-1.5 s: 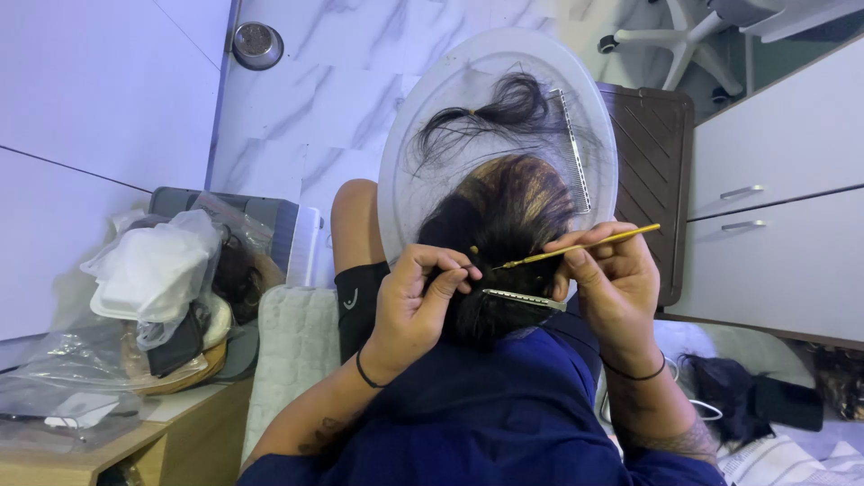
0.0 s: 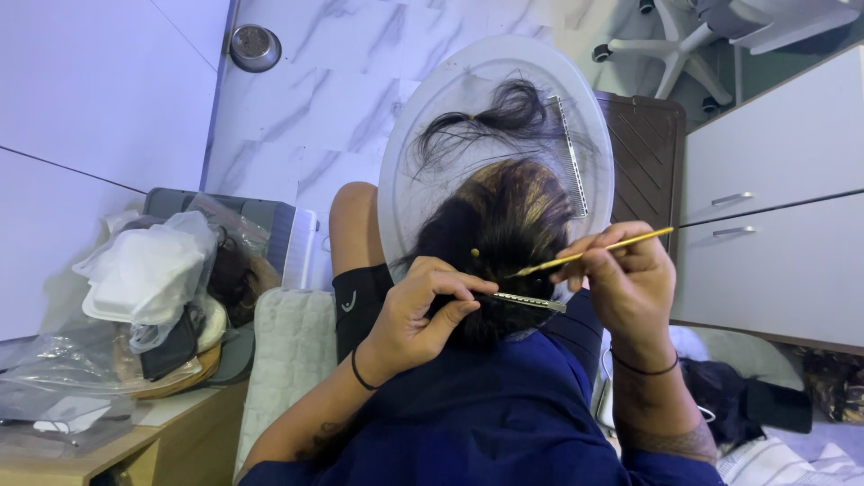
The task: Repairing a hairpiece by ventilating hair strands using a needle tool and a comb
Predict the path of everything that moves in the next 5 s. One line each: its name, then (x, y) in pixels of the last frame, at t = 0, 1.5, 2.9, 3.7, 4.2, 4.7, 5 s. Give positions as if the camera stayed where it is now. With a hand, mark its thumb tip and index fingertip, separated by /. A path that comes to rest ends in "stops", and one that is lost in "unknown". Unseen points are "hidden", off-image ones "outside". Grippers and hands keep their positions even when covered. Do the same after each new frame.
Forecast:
yellow-handled ventilating needle: (591, 251) (566, 252) (605, 164) (585, 266) (570, 252) stops
left hand: (478, 300)/(473, 301) (464, 273)/(457, 274) (467, 283)/(459, 284) (477, 305)/(472, 308) (476, 303)/(471, 304) (474, 272)/(464, 270) (464, 275)/(462, 278)
right hand: (591, 253)/(602, 245) (561, 256)/(574, 244) (587, 162)/(609, 160) (575, 273)/(595, 262) (568, 253)/(580, 243) (561, 259)/(577, 249) (563, 259)/(578, 248)

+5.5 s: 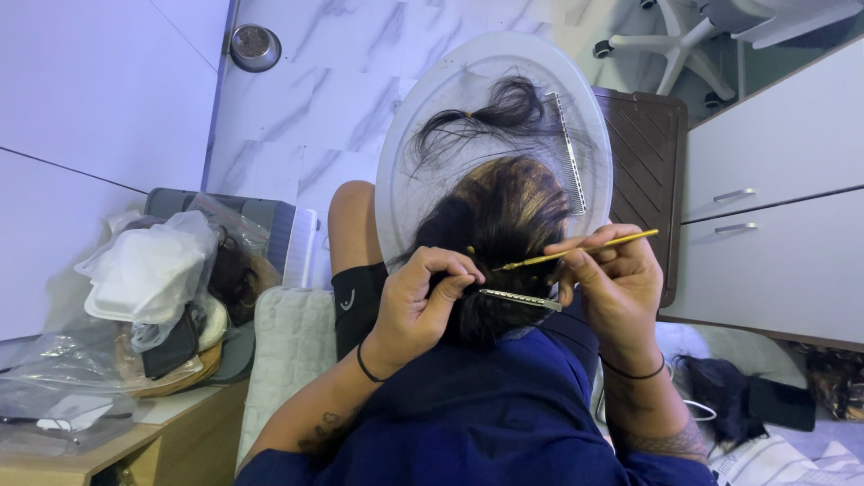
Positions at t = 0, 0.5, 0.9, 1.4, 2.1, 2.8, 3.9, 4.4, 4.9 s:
yellow-handled ventilating needle: (578, 250) (581, 261) (583, 202) (595, 254) (578, 259) (567, 256) (583, 261) (612, 183) (584, 270)
left hand: (471, 272)/(467, 275) (468, 269)/(463, 272) (466, 279)/(461, 282) (490, 316)/(484, 316) (489, 316)/(481, 317) (467, 272)/(459, 269) (468, 272)/(463, 275) (472, 293)/(462, 289) (493, 319)/(487, 317)
right hand: (572, 253)/(593, 242) (573, 261)/(594, 255) (571, 203)/(593, 197) (594, 251)/(611, 251) (573, 264)/(590, 255) (556, 262)/(573, 249) (573, 263)/(594, 255) (602, 178)/(620, 179) (573, 277)/(590, 268)

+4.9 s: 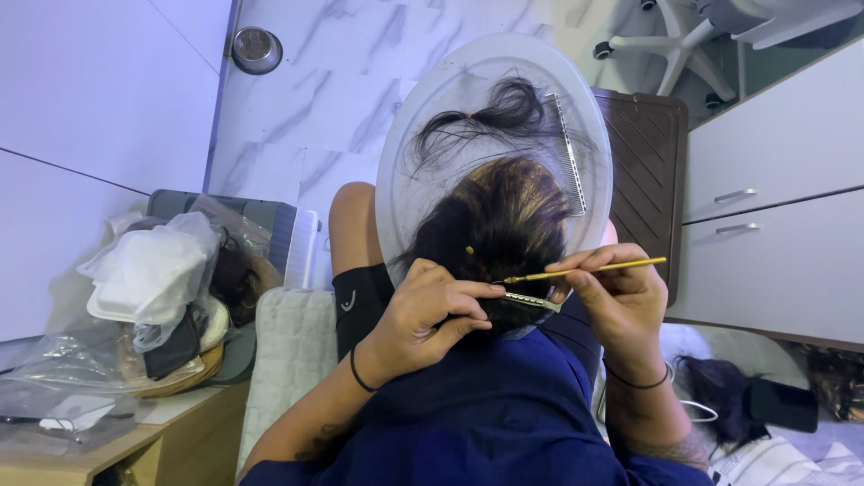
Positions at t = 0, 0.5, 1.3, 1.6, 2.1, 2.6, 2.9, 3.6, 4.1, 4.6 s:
yellow-handled ventilating needle: (583, 270) (582, 272) (565, 259) (568, 258) (571, 270) (590, 242) (642, 187) (583, 270) (566, 255) (566, 259)
left hand: (492, 319)/(486, 318) (490, 323)/(486, 321) (467, 270)/(460, 269) (454, 272)/(451, 277) (472, 274)/(467, 280) (474, 276)/(471, 281) (476, 302)/(470, 302) (481, 309)/(474, 313) (481, 308)/(475, 308) (466, 271)/(459, 270)
right hand: (572, 277)/(590, 268) (568, 279)/(588, 270) (557, 262)/(570, 252) (559, 262)/(574, 252) (561, 276)/(584, 266) (580, 243)/(603, 239) (645, 180)/(655, 186) (569, 277)/(589, 269) (559, 256)/(573, 250) (556, 260)/(572, 252)

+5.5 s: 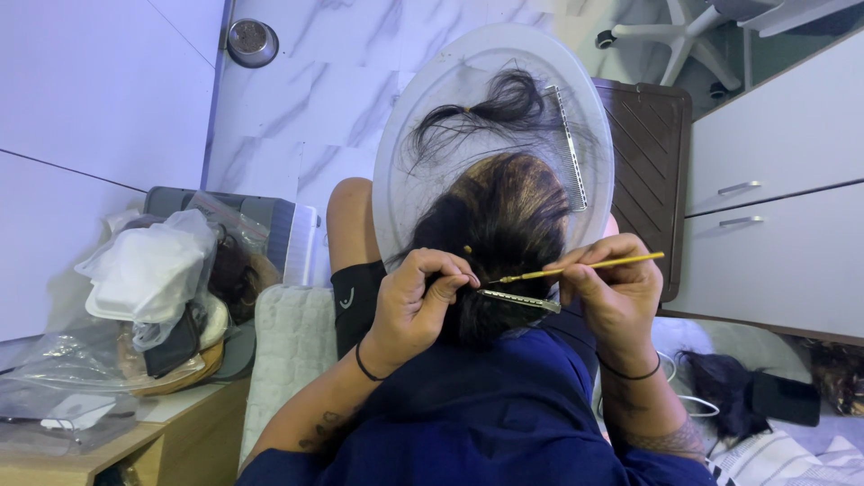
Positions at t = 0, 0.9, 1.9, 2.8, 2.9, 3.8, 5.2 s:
yellow-handled ventilating needle: (581, 267) (591, 255) (564, 261) (567, 260) (572, 256) (581, 271) (583, 270)
left hand: (464, 273)/(460, 278) (487, 316)/(479, 319) (472, 312)/(467, 312) (456, 272)/(452, 277) (464, 273)/(460, 278) (457, 270)/(455, 275) (481, 322)/(475, 321)
right hand: (572, 268)/(593, 261) (583, 254)/(597, 251) (552, 263)/(569, 256) (559, 263)/(575, 252) (567, 257)/(584, 246) (579, 267)/(597, 265) (574, 274)/(598, 266)

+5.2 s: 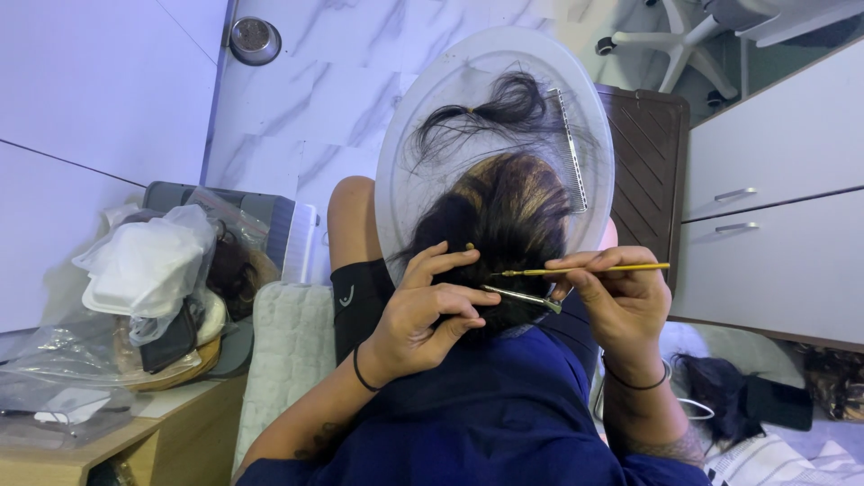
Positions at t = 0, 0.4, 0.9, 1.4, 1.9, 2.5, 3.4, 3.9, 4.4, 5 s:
yellow-handled ventilating needle: (585, 270) (577, 253) (567, 257) (569, 258) (567, 260) (569, 258) (582, 240) (627, 196) (584, 268) (570, 252)
left hand: (484, 319)/(478, 318) (487, 317)/(478, 318) (472, 277)/(463, 274) (471, 281)/(461, 278) (481, 268)/(469, 267) (454, 270)/(451, 277) (469, 276)/(464, 283) (501, 329)/(492, 329) stops
right hand: (576, 275)/(599, 267) (576, 251)/(590, 245) (559, 262)/(577, 249) (560, 262)/(579, 251) (558, 266)/(578, 255) (560, 262)/(580, 251) (568, 245)/(593, 238) (628, 188)/(641, 194) (573, 275)/(597, 265) (566, 252)/(581, 244)

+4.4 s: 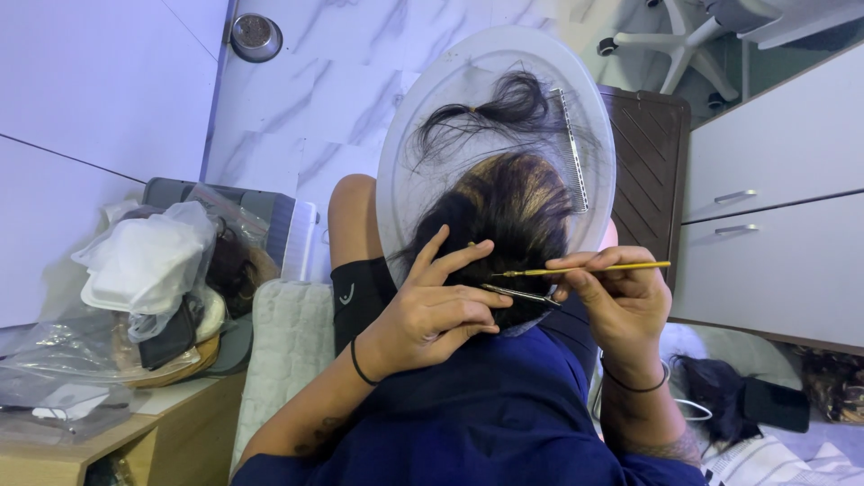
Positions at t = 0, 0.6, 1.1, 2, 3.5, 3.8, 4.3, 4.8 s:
yellow-handled ventilating needle: (586, 269) (572, 253) (568, 258) (579, 255) hidden hidden hidden hidden
silver metal hair clip: (521, 294) (521, 294) (521, 294) (521, 294) (524, 291) (549, 272) (581, 193) hidden
left hand: (501, 327)/(494, 324) (503, 326)/(496, 323) (479, 276)/(472, 272) (464, 266)/(461, 271) (449, 177)/(438, 180) (442, 182)/(435, 183) (432, 166)/(435, 151) (424, 164)/(418, 139)
right hand: (575, 275)/(599, 266) (568, 252)/(583, 245) (562, 261)/(579, 251) (574, 260)/(597, 249) (540, 317)/(545, 310) (570, 286)/(576, 279) (572, 204)/(580, 203) (565, 179)/(572, 171)

